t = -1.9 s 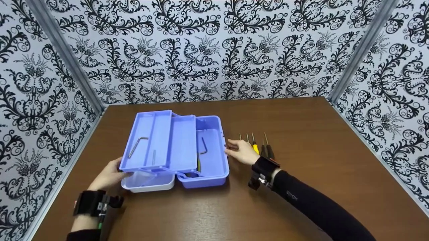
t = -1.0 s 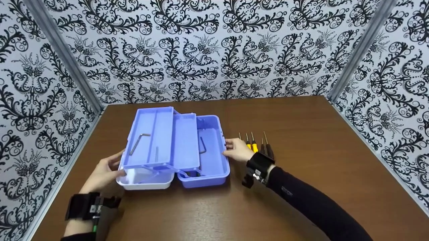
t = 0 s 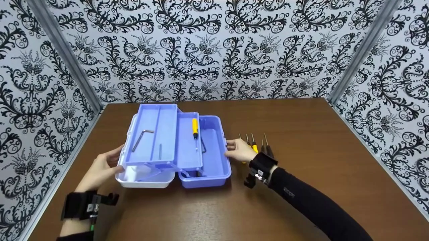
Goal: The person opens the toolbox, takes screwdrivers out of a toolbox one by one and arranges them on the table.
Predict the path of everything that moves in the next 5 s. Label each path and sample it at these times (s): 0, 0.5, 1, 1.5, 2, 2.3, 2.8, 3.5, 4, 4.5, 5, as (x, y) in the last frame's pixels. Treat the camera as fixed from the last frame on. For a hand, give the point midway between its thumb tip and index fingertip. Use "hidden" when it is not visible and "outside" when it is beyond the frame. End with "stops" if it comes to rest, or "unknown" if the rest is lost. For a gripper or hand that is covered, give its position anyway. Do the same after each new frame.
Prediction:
yellow-handled screwdriver: (196, 134) (196, 134) (196, 134) (196, 134) (196, 134) (196, 134) (196, 134) hidden hidden (189, 125) (184, 127)
left hand: (126, 159) (126, 162) (126, 163) (127, 167) (132, 170) (133, 168) (120, 151) (124, 151) stops
right hand: (224, 150) (223, 150) (223, 149) (222, 150) (222, 150) (222, 150) (214, 142) (187, 134) (188, 135) (188, 136) (184, 139)

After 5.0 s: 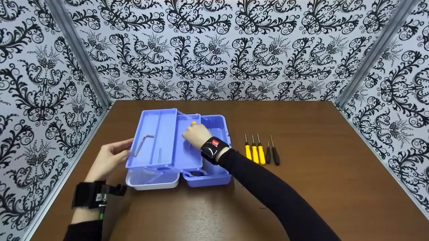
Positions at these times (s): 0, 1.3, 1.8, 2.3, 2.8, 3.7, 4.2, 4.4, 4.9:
yellow-handled screwdriver: (194, 125) (216, 127) (239, 130) (259, 136) (279, 142) (283, 150) stops
right hand: (190, 137) (213, 130) (236, 131) (258, 137) (278, 140) (282, 148) (281, 144) (282, 150) (284, 152)

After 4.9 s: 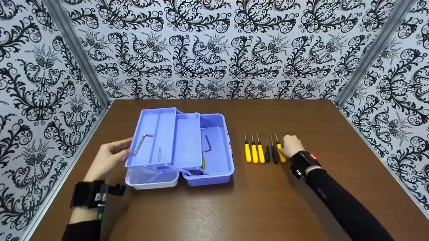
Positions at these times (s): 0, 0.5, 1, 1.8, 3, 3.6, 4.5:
purple toolbox with white lid: (180, 149) (180, 149) (180, 149) (181, 146) (195, 143) (203, 141) (207, 144)
left hand: (133, 146) (128, 146) (136, 166) (131, 144) (170, 142) (201, 146) (224, 158)
right hand: (284, 150) (265, 136) (239, 146) (235, 149) (234, 151) (232, 150) (229, 149)

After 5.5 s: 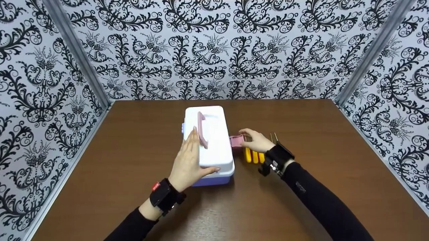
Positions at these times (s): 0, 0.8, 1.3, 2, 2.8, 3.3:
left hand: (209, 151) (221, 158) stops
right hand: (241, 140) (241, 136) (232, 136) stops

